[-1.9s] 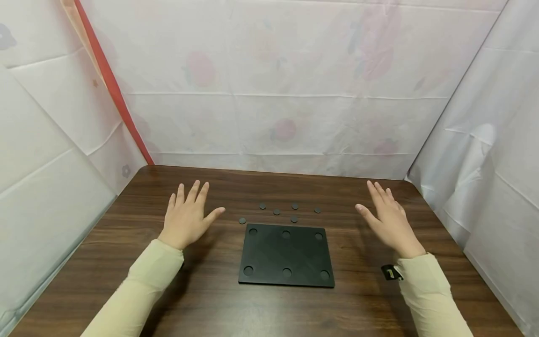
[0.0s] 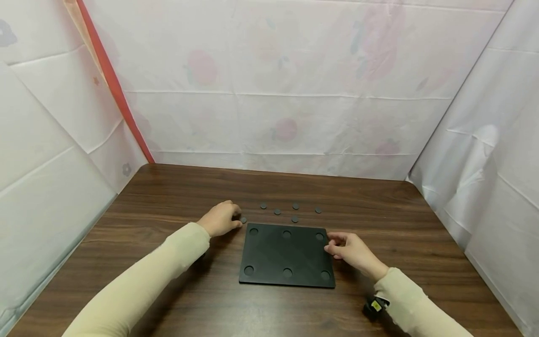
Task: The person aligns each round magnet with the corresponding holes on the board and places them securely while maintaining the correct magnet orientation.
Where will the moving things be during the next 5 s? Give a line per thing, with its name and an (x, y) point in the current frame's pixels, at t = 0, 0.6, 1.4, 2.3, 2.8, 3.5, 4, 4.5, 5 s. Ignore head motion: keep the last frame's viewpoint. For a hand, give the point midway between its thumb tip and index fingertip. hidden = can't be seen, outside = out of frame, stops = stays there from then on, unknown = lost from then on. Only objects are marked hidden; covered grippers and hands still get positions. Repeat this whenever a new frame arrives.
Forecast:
small round dark magnet: (243, 220) (243, 220) (243, 220) (243, 220) (242, 218) (248, 222) (253, 228) stops
left hand: (234, 221) (234, 222) (236, 222) (234, 221) (233, 218) (240, 223) (245, 230) stops

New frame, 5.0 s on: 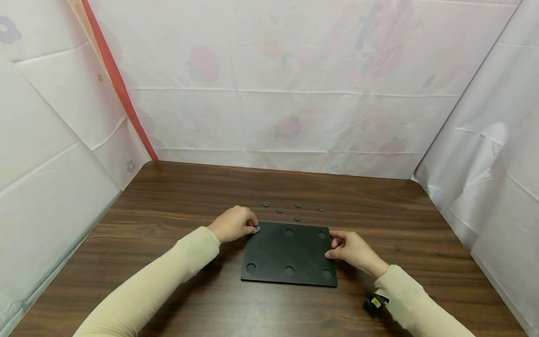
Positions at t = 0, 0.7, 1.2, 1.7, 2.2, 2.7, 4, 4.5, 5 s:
left hand: (250, 231) (250, 231) (250, 231) (253, 220) (259, 203) (261, 200) (260, 205) stops

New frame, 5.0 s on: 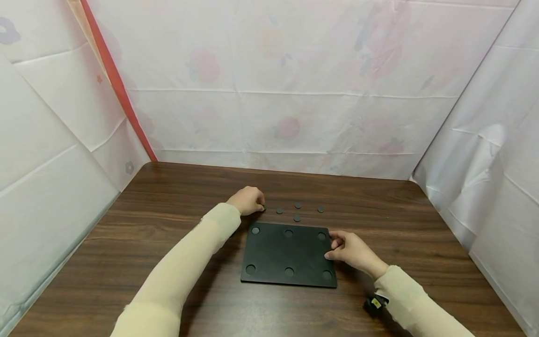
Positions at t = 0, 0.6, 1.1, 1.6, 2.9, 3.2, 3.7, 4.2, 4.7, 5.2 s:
small round dark magnet: (264, 207) (259, 208) (261, 217) (258, 227) (252, 259) (251, 264) (251, 267) stops
left hand: (257, 209) (252, 210) (253, 218) (251, 229) (243, 262) (243, 268) unknown

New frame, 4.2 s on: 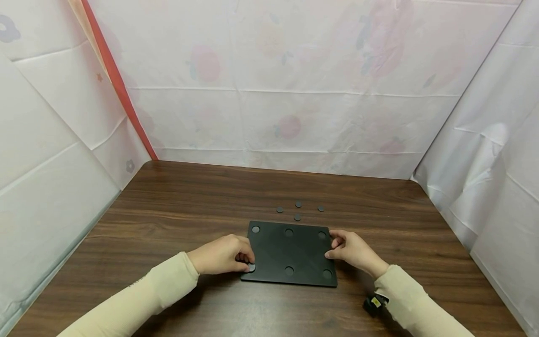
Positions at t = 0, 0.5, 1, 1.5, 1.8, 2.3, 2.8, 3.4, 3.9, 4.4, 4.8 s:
left hand: (244, 270) (244, 270) (245, 268) (253, 250) (261, 230) (271, 209) (278, 201) (279, 203) (279, 208) (274, 210) (273, 211)

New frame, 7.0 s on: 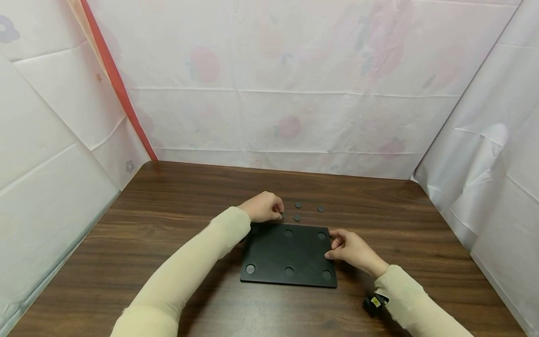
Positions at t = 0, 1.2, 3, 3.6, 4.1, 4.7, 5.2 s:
small round dark magnet: (281, 218) (289, 230) stops
left hand: (275, 216) (284, 232) (283, 235) (284, 235) (285, 233) (277, 224) (265, 217)

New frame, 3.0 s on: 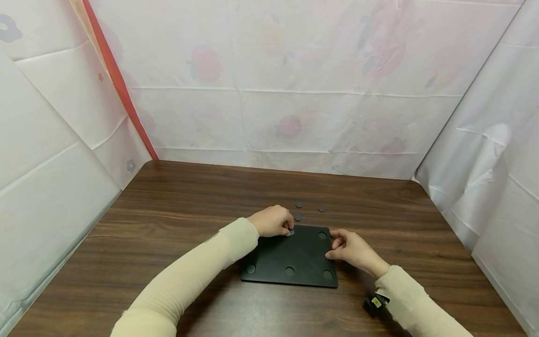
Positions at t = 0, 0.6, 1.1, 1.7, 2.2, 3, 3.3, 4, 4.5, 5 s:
left hand: (284, 234) (285, 235) (286, 233) (278, 223) (266, 217) (243, 223) (242, 231) (243, 236) stops

